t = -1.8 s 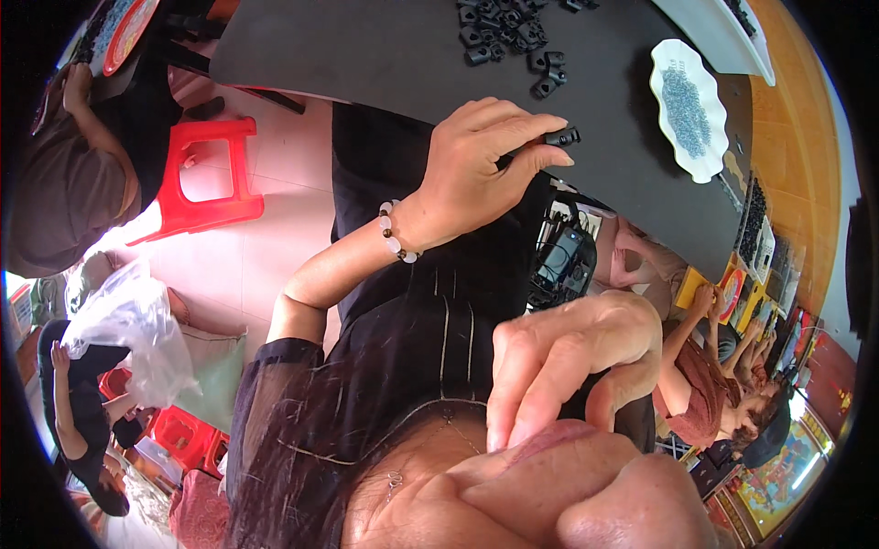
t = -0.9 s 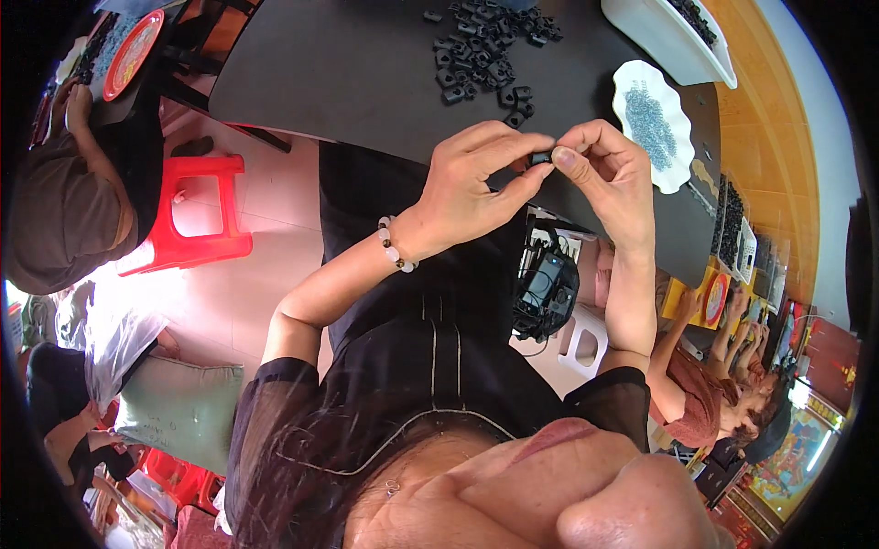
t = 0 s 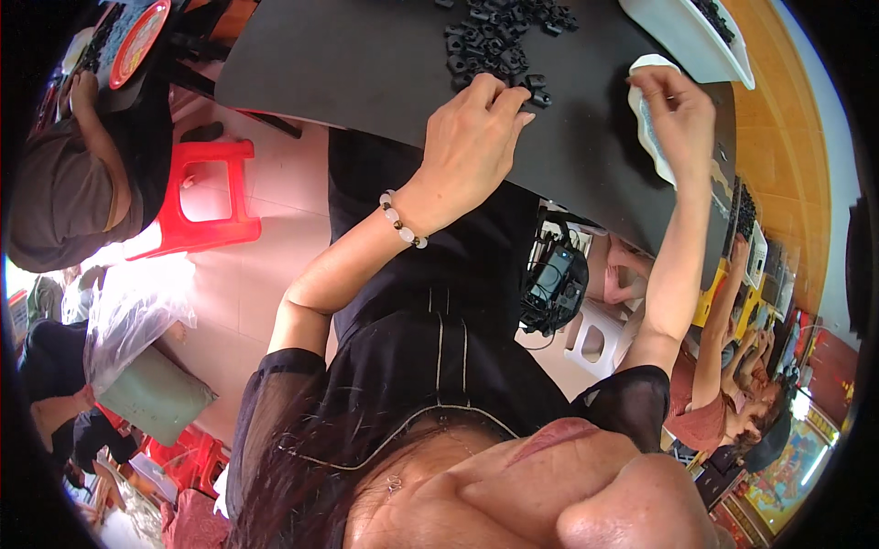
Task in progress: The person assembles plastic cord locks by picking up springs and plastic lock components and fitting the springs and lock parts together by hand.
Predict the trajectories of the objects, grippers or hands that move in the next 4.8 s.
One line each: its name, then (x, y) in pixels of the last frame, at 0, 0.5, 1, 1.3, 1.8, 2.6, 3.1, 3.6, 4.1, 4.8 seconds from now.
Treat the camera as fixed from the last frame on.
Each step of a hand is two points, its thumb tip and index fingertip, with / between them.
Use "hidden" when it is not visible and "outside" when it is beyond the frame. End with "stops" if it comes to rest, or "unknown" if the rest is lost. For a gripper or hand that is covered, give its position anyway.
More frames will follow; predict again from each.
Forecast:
black plastic cord lock body: hidden (514, 115) (544, 131) (540, 131) (542, 138) (529, 145) (536, 166) (519, 168) (507, 150) (516, 146)
small metal spring: hidden hidden hidden hidden (574, 126) (538, 149) (539, 165) hidden hidden hidden
black plastic cord lock plunger: hidden hidden hidden hidden hidden hidden hidden hidden (518, 68) (566, 112)
left hand: (518, 120)/(516, 103) (506, 114)/(517, 105) (542, 137)/(551, 123) (537, 136)/(547, 123) (528, 132)/(547, 128) (510, 129)/(536, 135) (516, 153)/(532, 154) (514, 177)/(525, 161) (499, 154)/(514, 143) (512, 157)/(523, 137)
right hand: (638, 72)/(635, 69) (652, 92)/(649, 82) (671, 80)/(675, 79) (655, 67)/(661, 66) (595, 124)/(581, 109) (546, 161)/(546, 145) (535, 172)/(543, 152) (553, 133)/(549, 114) (528, 64)/(528, 53) (579, 105)/(555, 95)

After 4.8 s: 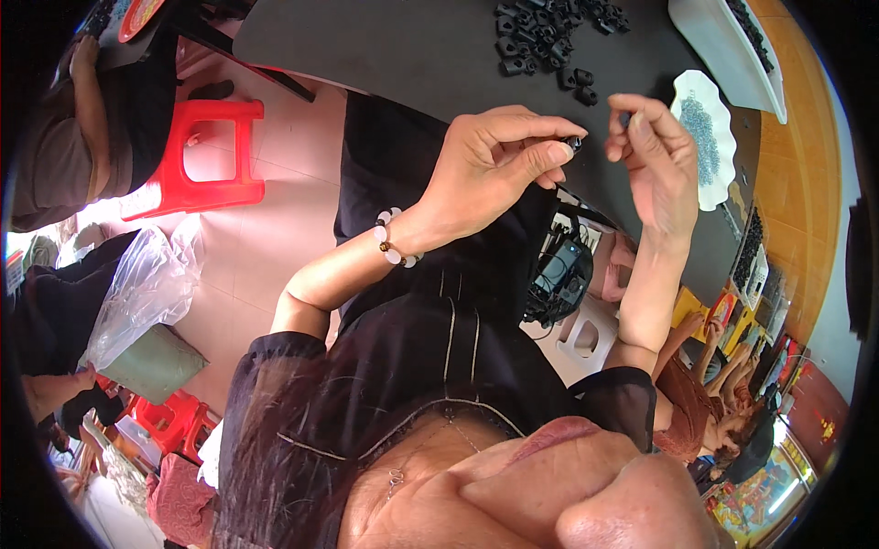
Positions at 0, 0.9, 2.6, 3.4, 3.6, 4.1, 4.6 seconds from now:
black plastic cord lock body: (571, 144) (586, 180) (577, 181) (599, 199) (598, 193) (597, 175) hidden
black plastic cord lock plunger: (625, 121) (599, 180) hidden (607, 201) (608, 193) (611, 174) hidden
left hand: (566, 155)/(579, 136) (572, 182)/(586, 163) (560, 177)/(585, 167) (591, 206)/(615, 183) (587, 201)/(609, 177) (579, 188)/(600, 163) (565, 147)/(583, 138)
right hand: (641, 117)/(616, 100) (601, 182)/(605, 175) (584, 187)/(591, 193) (622, 197)/(579, 164) (626, 190)/(576, 161) (646, 178)/(606, 165) (730, 116)/(720, 109)

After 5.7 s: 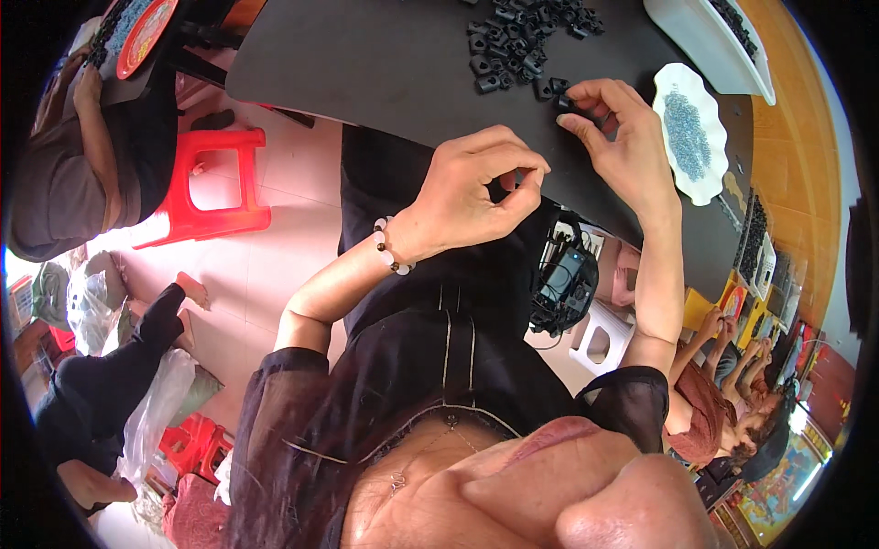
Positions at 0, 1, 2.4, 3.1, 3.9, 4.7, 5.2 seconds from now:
black plastic cord lock body: (566, 104) (551, 153) (560, 153) (562, 153) (573, 162) (546, 199) (526, 165)
small metal spring: hidden hidden hidden hidden (605, 161) (552, 200) hidden
left hand: (531, 179)/(542, 171) (553, 158)/(564, 141) (559, 159)/(562, 145) (561, 157)/(565, 144) (567, 169)/(572, 145) (539, 201)/(545, 178) (516, 171)/(531, 163)
right hand: (572, 117)/(578, 97) (607, 157)/(613, 141) (676, 84)/(683, 89) (677, 87)/(682, 89) (616, 167)/(615, 154) (551, 202)/(562, 190) (533, 105)/(541, 84)

